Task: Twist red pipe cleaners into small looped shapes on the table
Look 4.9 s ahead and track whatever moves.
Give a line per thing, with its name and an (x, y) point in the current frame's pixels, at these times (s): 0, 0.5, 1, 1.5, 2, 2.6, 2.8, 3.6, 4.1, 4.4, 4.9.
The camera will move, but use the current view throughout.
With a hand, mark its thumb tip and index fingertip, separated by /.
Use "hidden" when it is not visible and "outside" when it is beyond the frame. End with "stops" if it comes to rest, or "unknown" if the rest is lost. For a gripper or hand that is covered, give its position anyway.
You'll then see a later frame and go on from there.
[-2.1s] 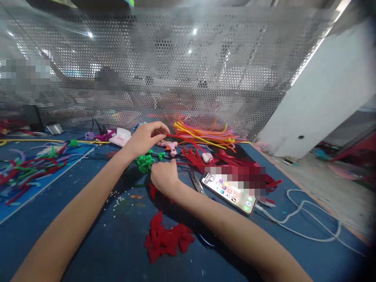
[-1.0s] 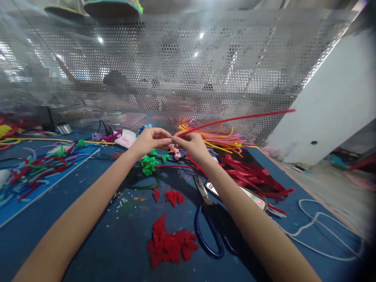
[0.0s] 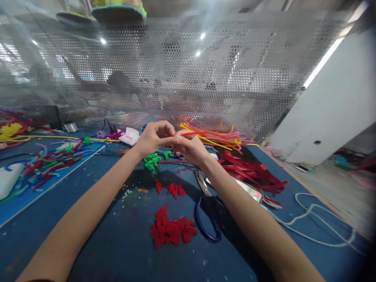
red pipe cleaner: (206, 135) (234, 186) (290, 232) (268, 258) (276, 268) outside outside (266, 254) (300, 233) (224, 184) (214, 180)
smartphone: (242, 189) (242, 189) (242, 189) (242, 189) (242, 189) (242, 189) (242, 189) (242, 189) (242, 189) (231, 188) (243, 182)
left hand: (180, 145)/(171, 138) (193, 195)/(182, 188) (205, 200)/(191, 192) (199, 204)/(187, 197) (203, 211)/(191, 204) (201, 206)/(189, 198) (198, 202)/(187, 194) (190, 193)/(184, 191) (207, 224)/(200, 209) (195, 197)/(188, 193) (191, 193)/(186, 190)
right hand: (176, 139)/(176, 143) (189, 189)/(189, 186) (204, 204)/(200, 197) (223, 216)/(223, 200) (221, 216)/(221, 210) (212, 225)/(201, 211) (192, 220)/(186, 214) (197, 216)/(196, 204) (203, 202)/(199, 199) (230, 200)/(228, 181) (232, 188)/(249, 171)

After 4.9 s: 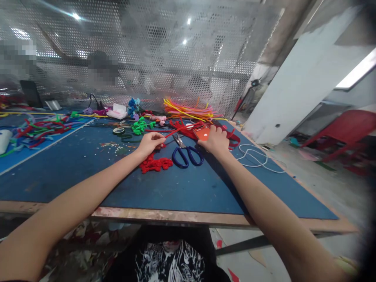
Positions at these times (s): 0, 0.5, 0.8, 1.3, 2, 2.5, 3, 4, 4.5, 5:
red pipe cleaner: (183, 129) (184, 130) (181, 134) (207, 152) (209, 156) (209, 157) (210, 157) (212, 153) stops
smartphone: (206, 135) (215, 135) (219, 139) stops
left hand: (167, 140)/(164, 139) (168, 141)/(165, 140) (170, 142)/(170, 140) (174, 146)/(173, 146) (175, 148)/(171, 150) (173, 167)/(173, 153) (175, 145)/(172, 144) (172, 148)/(176, 148) (174, 153)/(175, 152) (173, 152)/(173, 151)
right hand: (198, 141)/(211, 128) (208, 137)/(223, 131) (183, 142)/(182, 128) (175, 147)/(173, 148) (175, 150)/(173, 150) (172, 165)/(171, 167) (176, 147)/(173, 147) (177, 149)/(175, 146) (175, 151)/(176, 151) (175, 151)/(177, 152)

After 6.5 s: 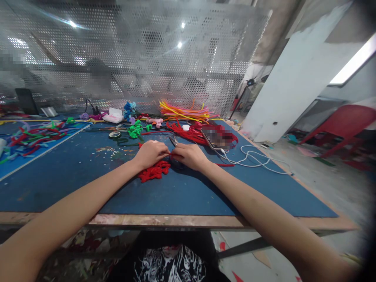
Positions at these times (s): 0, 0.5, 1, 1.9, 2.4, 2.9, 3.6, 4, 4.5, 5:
red pipe cleaner: (213, 164) (212, 165) (212, 167) (209, 164) (215, 168) (218, 169) (220, 170) (211, 163) (198, 156) (196, 156)
left hand: (169, 156)/(167, 155) (169, 154)/(167, 153) (170, 154)/(167, 153) (171, 150)/(171, 149) (171, 148)/(171, 147) (170, 147)/(170, 147) (171, 148)/(171, 147) (170, 152)/(170, 151) (170, 153)/(170, 154) (159, 190)/(171, 163)
right hand: (173, 156)/(174, 156) (171, 155)/(173, 156) (171, 152)/(175, 157) (172, 149)/(173, 151) (173, 146)/(176, 149) (172, 146)/(175, 151) (172, 147)/(174, 148) (177, 147)/(177, 146) (223, 145)/(219, 135) (227, 151)/(219, 140)

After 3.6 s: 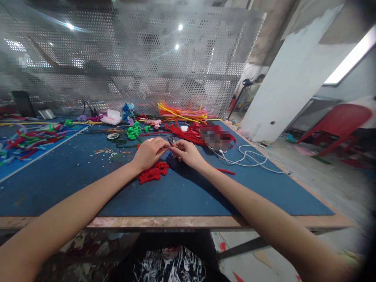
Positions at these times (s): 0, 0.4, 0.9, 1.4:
red pipe cleaner: (218, 170) (209, 163) (196, 157) (194, 157)
left hand: (169, 149)/(169, 148) (168, 153)/(168, 152) (168, 154)/(169, 155) (158, 191)/(169, 164)
right hand: (171, 148)/(173, 149) (175, 148)/(175, 147) (221, 146)/(217, 135) (225, 151)/(217, 141)

